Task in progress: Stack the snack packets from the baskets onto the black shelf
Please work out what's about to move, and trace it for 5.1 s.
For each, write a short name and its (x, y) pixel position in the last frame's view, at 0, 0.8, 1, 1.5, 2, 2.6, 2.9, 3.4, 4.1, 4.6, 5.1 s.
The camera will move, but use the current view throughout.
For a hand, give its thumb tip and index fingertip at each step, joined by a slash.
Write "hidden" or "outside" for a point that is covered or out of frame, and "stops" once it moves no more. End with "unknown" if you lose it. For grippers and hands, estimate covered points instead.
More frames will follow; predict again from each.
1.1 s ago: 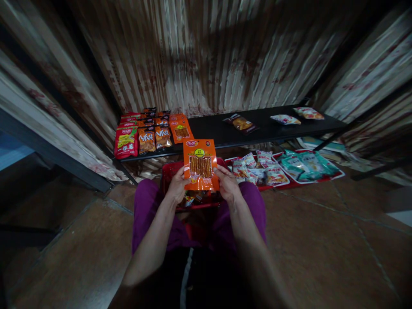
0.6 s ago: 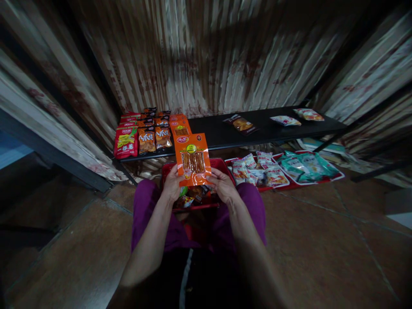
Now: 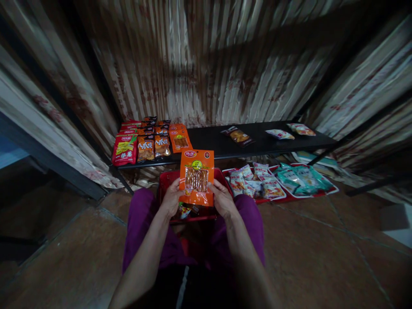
orange snack stick packet: (197, 178) (196, 175) (190, 173) (189, 180) (194, 186) (194, 190) (194, 190) (196, 187) (195, 194) (188, 177) (191, 175)
left hand: (190, 193)/(188, 178) (191, 182)/(189, 173) (189, 180)/(192, 174) (178, 177)/(183, 177) (181, 180)/(184, 180) (182, 171)/(182, 169) (181, 167)/(181, 165) (188, 182)/(188, 178) (186, 187)/(187, 183) (179, 173)/(179, 169) (184, 186)/(185, 173)
right hand: (207, 184)/(205, 179) (201, 180)/(198, 173) (195, 185)/(191, 175) (199, 179)/(199, 172) (207, 181)/(206, 178) (207, 183)/(207, 180) (206, 183)/(207, 180) (210, 182)/(211, 180) (209, 177)/(210, 174) (202, 190)/(201, 184) (203, 188)/(203, 180)

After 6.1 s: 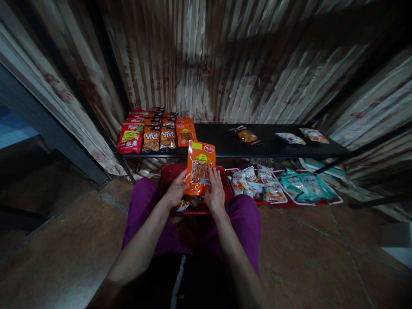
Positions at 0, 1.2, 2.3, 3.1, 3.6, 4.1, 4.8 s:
orange snack stick packet: (200, 168) (207, 174) (196, 174) (194, 150) (190, 133) stops
left hand: (195, 187)/(195, 169) (204, 194)/(209, 186) (188, 177)/(187, 179) (186, 156)/(187, 153) (186, 142)/(185, 136) (187, 146)/(188, 139) (192, 147)/(191, 142)
right hand: (209, 187)/(211, 168) (215, 178)/(208, 177) (203, 183)/(203, 179) (201, 154)/(201, 153) (196, 135)/(196, 136) unknown

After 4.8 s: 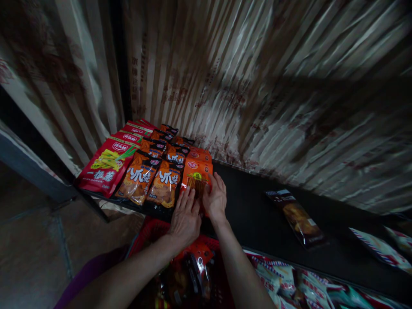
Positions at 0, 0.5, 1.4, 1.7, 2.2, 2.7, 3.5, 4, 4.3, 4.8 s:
left hand: (198, 215)/(200, 201) (204, 217)/(201, 203) (204, 216)/(202, 199) (205, 217)/(202, 201) (205, 218)/(203, 200) (204, 213)/(204, 200) (203, 215)/(201, 202) (204, 203)/(201, 185) (201, 198)/(195, 180) (194, 196)/(193, 182)
right hand: (208, 185)/(208, 174) (194, 160)/(194, 154) (199, 159)/(196, 160) (199, 159)/(198, 161) (196, 152)/(197, 148) (199, 149)/(200, 148) (203, 149)/(205, 146) (216, 171)/(219, 168) (213, 174)/(216, 169) (210, 179)/(214, 171)

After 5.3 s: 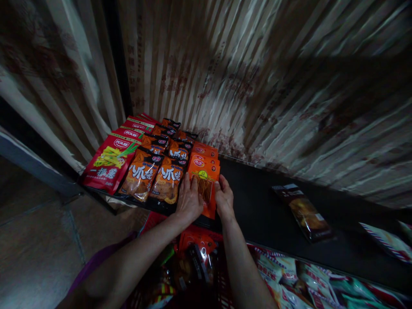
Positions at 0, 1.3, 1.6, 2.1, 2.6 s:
left hand: (199, 196)/(195, 178) (196, 204)/(192, 183) (196, 204)/(194, 184) (205, 218)/(206, 198) (202, 215)/(202, 195)
right hand: (216, 181)/(220, 175) (216, 191)/(217, 185) (217, 192)/(217, 185) stops

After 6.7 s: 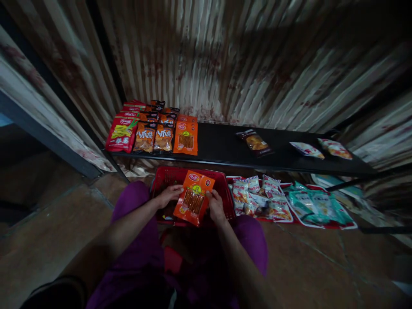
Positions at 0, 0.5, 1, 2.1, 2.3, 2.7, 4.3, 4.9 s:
orange snack stick packet: (194, 197) (189, 190) (193, 188) (187, 182) (186, 182) (193, 180) (196, 187) (192, 185)
left hand: (185, 189)/(186, 187) (183, 177)/(184, 180) (188, 181)/(187, 182) (182, 175)/(181, 176) (182, 175)/(181, 175) (187, 190)/(189, 182) (191, 197)/(192, 184) unknown
right hand: (206, 191)/(207, 192) (201, 184)/(200, 186) (204, 182)/(204, 185) (196, 187)/(196, 186) (194, 190)/(194, 188) (199, 190)/(200, 186) (201, 187)/(200, 185) (195, 186)/(193, 185)

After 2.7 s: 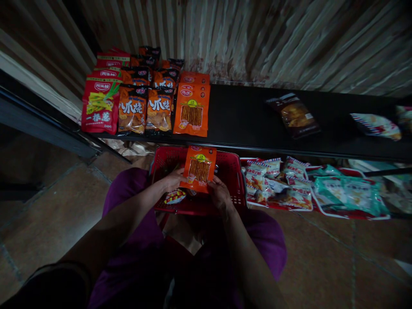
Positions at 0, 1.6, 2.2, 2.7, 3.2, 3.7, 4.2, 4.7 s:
orange snack stick packet: (199, 169) (202, 178) (197, 177) (197, 181) (199, 188) (198, 187) (193, 177) (190, 172)
left hand: (191, 182)/(194, 172) (195, 190)/(197, 173) unknown
right hand: (206, 182)/(207, 176) (209, 180)/(208, 176) (201, 179)/(199, 175) (213, 174)/(212, 173) (219, 173)/(217, 174) (218, 173)/(216, 174) (207, 182)/(206, 180) (201, 191)/(202, 185)

